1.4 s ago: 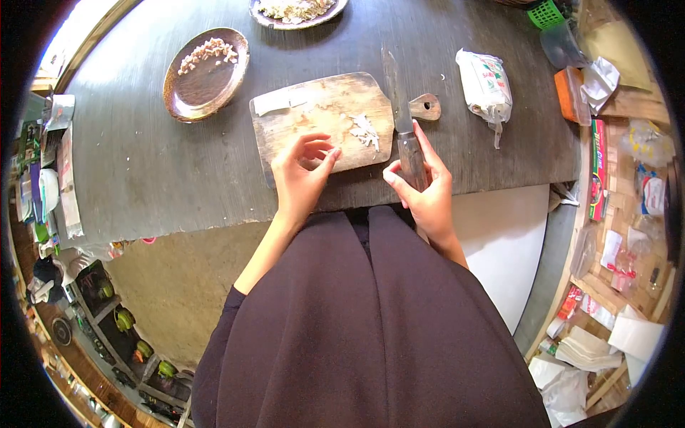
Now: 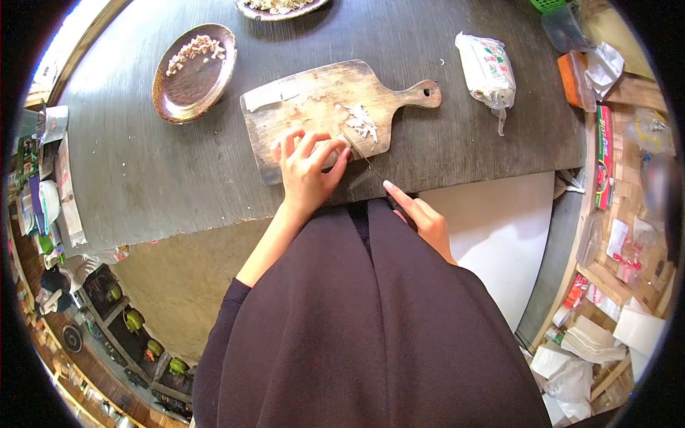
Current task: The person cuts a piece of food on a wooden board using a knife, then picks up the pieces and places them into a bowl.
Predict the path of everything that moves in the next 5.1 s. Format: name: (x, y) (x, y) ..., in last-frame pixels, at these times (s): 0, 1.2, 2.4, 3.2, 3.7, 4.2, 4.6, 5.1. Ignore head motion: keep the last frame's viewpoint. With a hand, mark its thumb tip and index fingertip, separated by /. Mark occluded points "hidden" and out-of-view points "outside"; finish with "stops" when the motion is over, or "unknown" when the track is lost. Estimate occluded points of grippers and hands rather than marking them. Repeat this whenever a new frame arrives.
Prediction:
right hand: (394, 212)/(387, 183) (391, 214)/(386, 186) (389, 223)/(378, 192) stops

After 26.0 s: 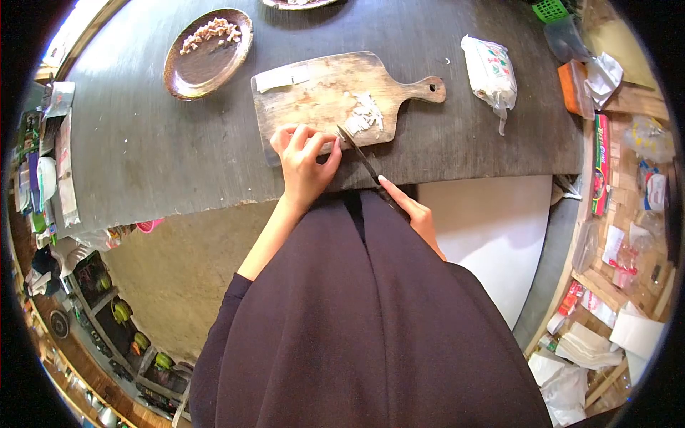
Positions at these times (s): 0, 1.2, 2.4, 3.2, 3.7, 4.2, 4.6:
kitchen knife with dark handle: (371, 170) (401, 135) (361, 136) (344, 95) (331, 94) stops
flat white strip of food: (274, 79) (274, 79) (273, 84) (273, 84) (272, 84) (269, 87) (262, 90)
left hand: (334, 144)/(333, 140) (285, 111)/(280, 92) (277, 94)/(267, 79) (266, 100)/(254, 89) (263, 101)/(254, 89) stops
right hand: (384, 203)/(383, 175) (419, 170)/(413, 138) (370, 172)/(369, 134) (360, 141)/(355, 97) (334, 133)/(341, 91) (284, 93)/(287, 75) (275, 97)/(274, 79)

